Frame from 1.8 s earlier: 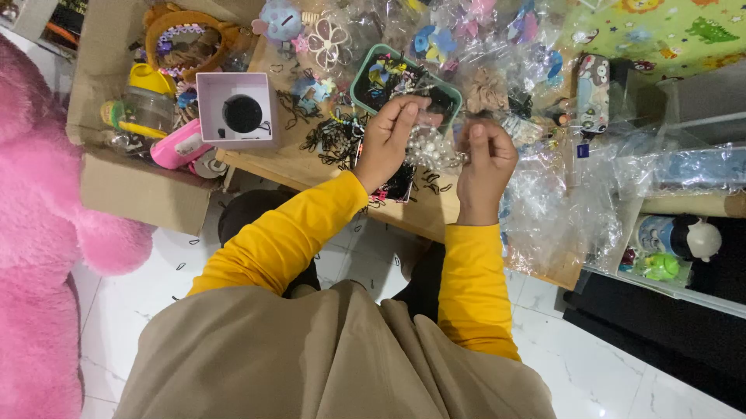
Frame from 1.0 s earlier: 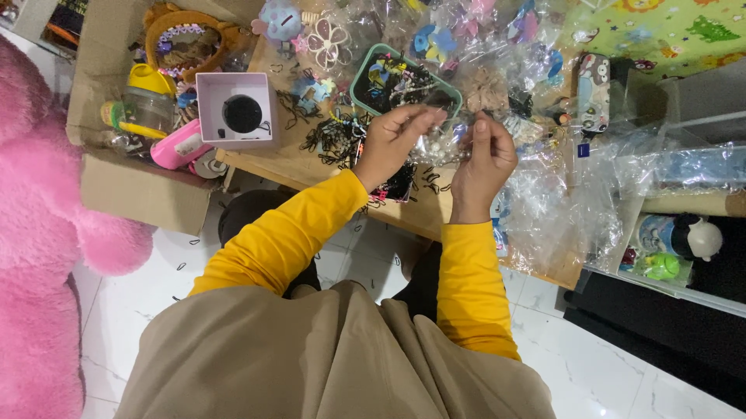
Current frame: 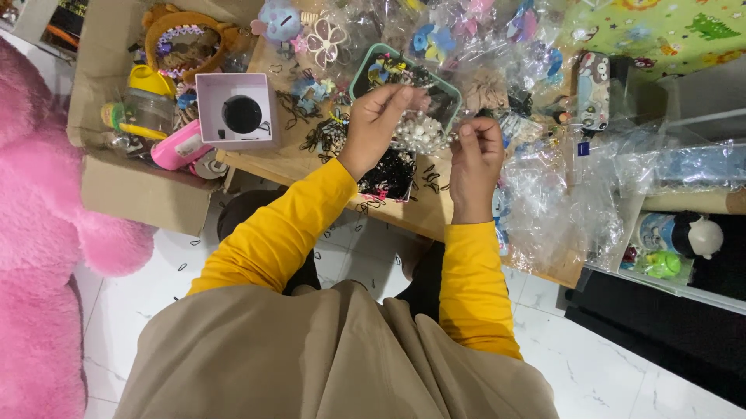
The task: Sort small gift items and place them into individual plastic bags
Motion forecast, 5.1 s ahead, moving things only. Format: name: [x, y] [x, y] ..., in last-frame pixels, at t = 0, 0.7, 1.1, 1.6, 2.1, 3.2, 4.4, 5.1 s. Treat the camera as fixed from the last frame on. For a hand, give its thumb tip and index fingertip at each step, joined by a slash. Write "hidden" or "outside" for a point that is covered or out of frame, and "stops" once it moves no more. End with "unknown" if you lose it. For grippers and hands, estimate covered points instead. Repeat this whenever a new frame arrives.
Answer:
clear bag of white pearl beads: [422, 130] [428, 139] [431, 144] [433, 146] [428, 141] [426, 137] [431, 143] [433, 144]
left hand: [411, 87]/[423, 90] [420, 96]/[432, 100] [426, 101]/[437, 105] [430, 109]/[439, 111] [418, 92]/[432, 98] [408, 89]/[424, 93] [422, 100]/[435, 105] [415, 103]/[428, 96]
right hand: [468, 122]/[469, 123] [470, 124]/[470, 131] [484, 124]/[481, 137] [496, 127]/[486, 138] [484, 128]/[482, 130] [478, 127]/[479, 136] [473, 124]/[473, 127] [478, 123]/[481, 121]

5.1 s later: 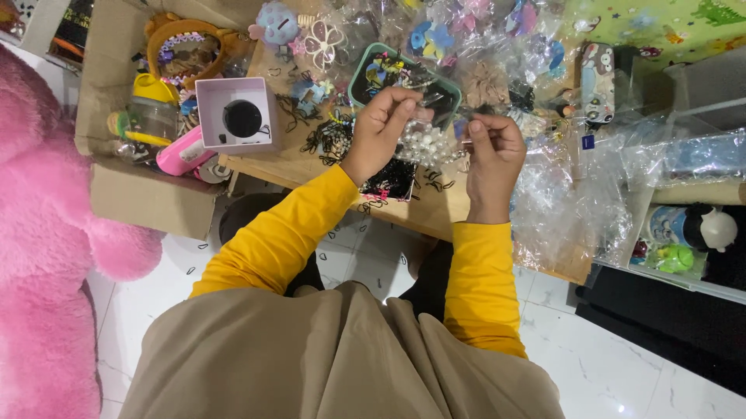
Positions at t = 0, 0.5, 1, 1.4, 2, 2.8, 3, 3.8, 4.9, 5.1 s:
clear bag of white pearl beads: [431, 141] [432, 142] [438, 151] [440, 159] [424, 205] [417, 176] [421, 163] [402, 149] [436, 194] [435, 195]
left hand: [411, 100]/[424, 93] [416, 107]/[421, 97] [417, 115]/[428, 106] [417, 126]/[425, 126] [388, 168]/[396, 185] [393, 160]/[397, 156] [396, 143]/[398, 137] [411, 162]/[399, 153] [425, 151]/[439, 159] [426, 155]/[438, 158]
right hand: [476, 119]/[480, 116] [487, 127]/[492, 118] [490, 142]/[496, 129] [492, 154]/[493, 151] [483, 206]/[471, 213] [453, 179]/[464, 173] [452, 166]/[458, 162] [374, 213]/[372, 202] [474, 171]/[472, 175] [475, 169]/[473, 173]

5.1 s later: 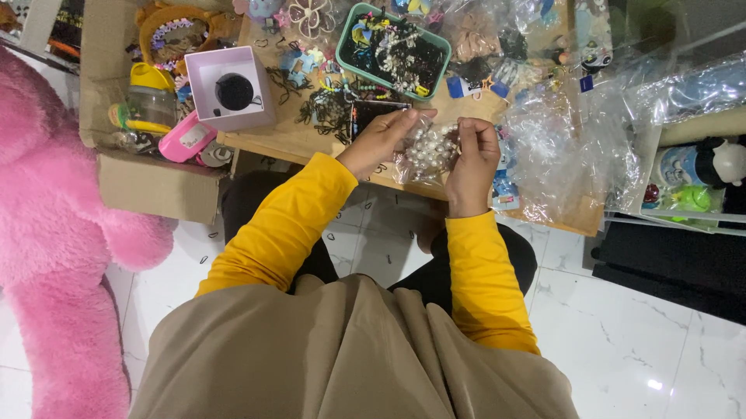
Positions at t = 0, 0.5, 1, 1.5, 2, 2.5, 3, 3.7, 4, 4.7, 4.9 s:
clear bag of white pearl beads: [429, 150] [424, 133] [430, 137] [422, 144] [419, 148] [419, 151] [431, 132] [429, 153] [427, 174] [442, 139] [441, 137]
left hand: [415, 106]/[429, 112] [421, 120]/[416, 106] [422, 111]/[426, 108] [411, 103]/[412, 110] [409, 111]/[406, 120] [415, 113]/[409, 124] [431, 142]/[425, 121] [429, 164]/[430, 141] [426, 187]/[431, 163] [419, 122]/[435, 117] [413, 114]/[428, 115]
right hand: [467, 120]/[466, 124] [449, 123]/[444, 126] [438, 134]/[443, 127] [432, 142]/[436, 133] [431, 142]/[434, 135] [431, 143]/[432, 136] [443, 130]/[447, 127] [471, 124]/[482, 110] [438, 142]/[441, 140] [491, 115]/[483, 122] [490, 114]/[483, 120]

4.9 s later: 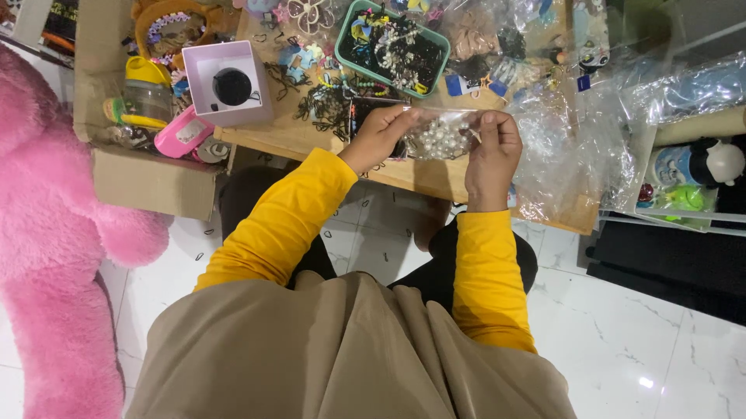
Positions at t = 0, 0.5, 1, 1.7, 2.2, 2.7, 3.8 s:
clear bag of white pearl beads: [442, 135] [436, 135] [426, 132] [456, 53] outside outside hidden
left hand: [415, 112]/[429, 112] [431, 135]/[432, 118] [428, 113]/[427, 103] [391, 20]/[396, 13] [395, 14]/[401, 5] [405, 11]/[409, 4] [472, 142]/[482, 122]
right hand: [491, 112]/[484, 118] [485, 111]/[474, 109] [445, 120]/[447, 115] [475, 57]/[473, 59] outside outside [500, 128]/[506, 121]

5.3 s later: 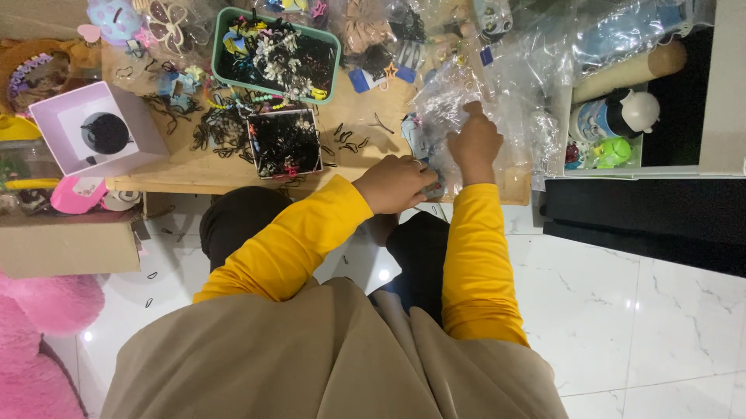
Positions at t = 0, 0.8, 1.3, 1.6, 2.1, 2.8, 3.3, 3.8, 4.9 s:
small empty clear plastic bag: [449, 126] [434, 148] [369, 124] [336, 127] [287, 115] [263, 126] [286, 121] [274, 59] [296, 73]
left hand: [423, 198]/[432, 179] [410, 114]/[412, 110] [349, 126]/[346, 127] [324, 128]/[322, 129] [273, 118]/[271, 122] [259, 130]/[261, 131] [270, 121]/[276, 119] [290, 101]/[278, 92] [295, 105]/[296, 108]
right hand: [450, 137]/[466, 112] [435, 115]/[434, 120] [377, 131]/[384, 111] [340, 127]/[344, 114] [294, 108]/[299, 99] [277, 116]/[275, 108] [289, 129]/[294, 127] [286, 129]/[285, 93] [303, 97]/[306, 100]

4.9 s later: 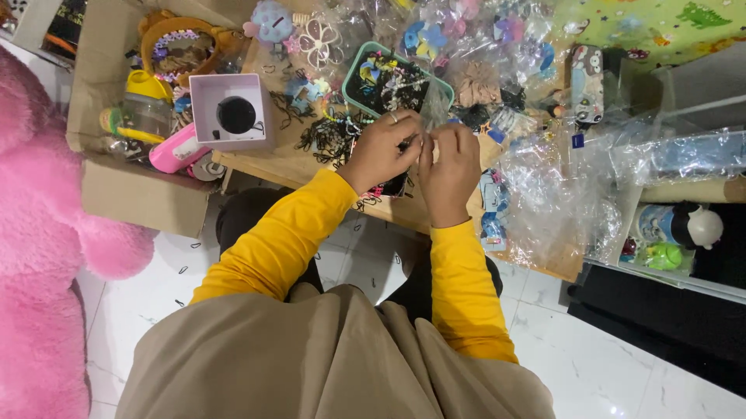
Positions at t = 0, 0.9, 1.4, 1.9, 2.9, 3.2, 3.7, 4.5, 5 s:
small empty clear plastic bag: [434, 109] [431, 109] [433, 108] [443, 116] [449, 128] [434, 124] [446, 122] [447, 134] [454, 139]
left hand: [421, 135]/[420, 137] [429, 136]/[429, 133] [423, 131]/[422, 127] [433, 136]/[429, 115] [432, 132]/[433, 133] [431, 140]/[433, 126] [433, 136]/[432, 136] [438, 133]/[440, 126] [441, 149]/[446, 133]
right hand: [431, 130]/[435, 134] [433, 142]/[445, 134] [442, 140]/[445, 149] [444, 144]/[449, 149] [460, 145]/[465, 146] [449, 146]/[446, 147] [442, 151]/[451, 138] [448, 156]/[453, 153] [457, 158]/[468, 147]

